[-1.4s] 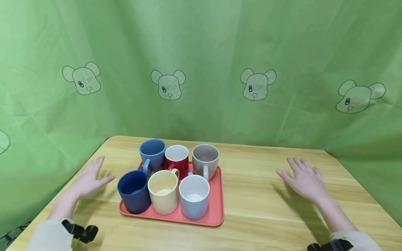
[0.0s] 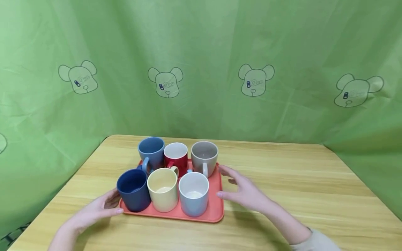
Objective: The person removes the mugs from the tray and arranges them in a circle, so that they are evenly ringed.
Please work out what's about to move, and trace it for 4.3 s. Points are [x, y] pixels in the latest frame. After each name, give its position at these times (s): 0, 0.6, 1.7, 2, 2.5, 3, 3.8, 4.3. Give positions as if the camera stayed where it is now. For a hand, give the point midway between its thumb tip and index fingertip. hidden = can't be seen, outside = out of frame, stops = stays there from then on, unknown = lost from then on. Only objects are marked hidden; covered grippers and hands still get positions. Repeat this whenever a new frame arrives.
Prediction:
light blue mug with white interior: [193, 195] [193, 195] [218, 192] [247, 188] [272, 177] [275, 169] [274, 165] [274, 165]
right hand: [227, 177] [200, 184] [224, 183] [254, 178] [280, 168] [283, 160] [283, 156] [281, 150]

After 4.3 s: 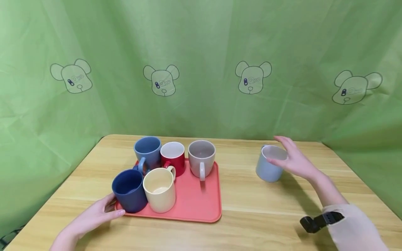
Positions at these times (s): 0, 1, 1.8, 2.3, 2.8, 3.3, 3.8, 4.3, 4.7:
cream yellow mug: [160, 190] [160, 190] [159, 189] [159, 189] [162, 190] [178, 201] [221, 206] [245, 182] [245, 179]
right hand: [278, 148] [191, 174] [170, 179] [168, 180] [172, 181] [188, 191] [230, 197] [256, 174] [257, 171]

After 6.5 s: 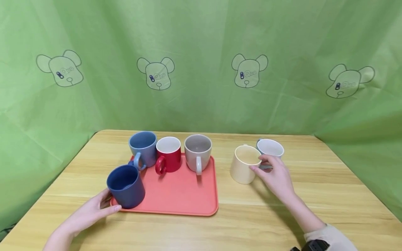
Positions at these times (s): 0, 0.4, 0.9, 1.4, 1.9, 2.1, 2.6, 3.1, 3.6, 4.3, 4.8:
dark navy mug: [126, 186] [126, 186] [126, 186] [126, 186] [126, 186] [126, 186] [126, 187] [124, 187] [124, 186] [139, 190] [188, 193]
right hand: [264, 162] [266, 160] [267, 152] [231, 160] [174, 170] [152, 170] [132, 176] [130, 176] [132, 176] [149, 181] [196, 184]

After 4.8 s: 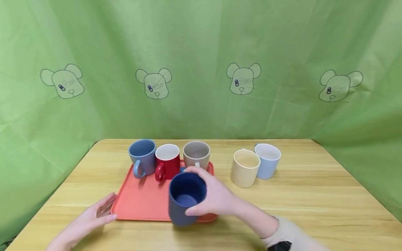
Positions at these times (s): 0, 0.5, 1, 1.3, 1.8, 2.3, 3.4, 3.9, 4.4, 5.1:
dark navy mug: [187, 199] [247, 194] [295, 188] [296, 184] [291, 179] stops
right hand: [194, 189] [256, 185] [304, 178] [307, 173] [302, 168] [300, 167] [302, 154] [252, 148] [220, 165] [203, 173]

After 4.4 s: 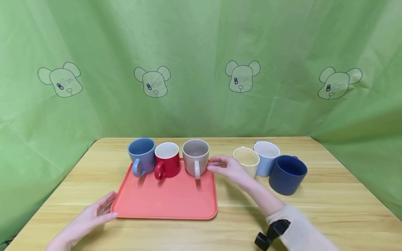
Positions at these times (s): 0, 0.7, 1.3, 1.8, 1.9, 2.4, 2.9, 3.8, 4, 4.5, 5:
gray mug: [196, 158] [196, 157] [196, 163] [205, 167] [209, 170] [233, 182] [242, 188] [244, 186] stops
right hand: [219, 163] [203, 171] [205, 171] [219, 183] [225, 187] [248, 204] [255, 210] [255, 207] [257, 207] [272, 192] [247, 150]

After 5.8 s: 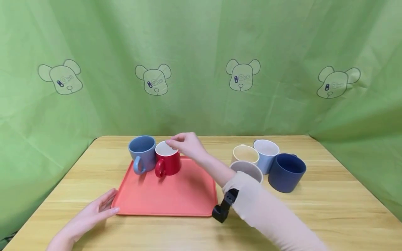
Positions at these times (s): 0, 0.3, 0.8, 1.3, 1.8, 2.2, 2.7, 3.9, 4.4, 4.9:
red mug with white interior: [168, 158] [168, 158] [167, 157] [168, 157] [171, 159] [178, 154] [201, 143] [278, 141] [303, 168] [306, 191]
right hand: [178, 142] [172, 156] [167, 169] [166, 166] [176, 163] [186, 160] [211, 153] [296, 160] [325, 192] [322, 211]

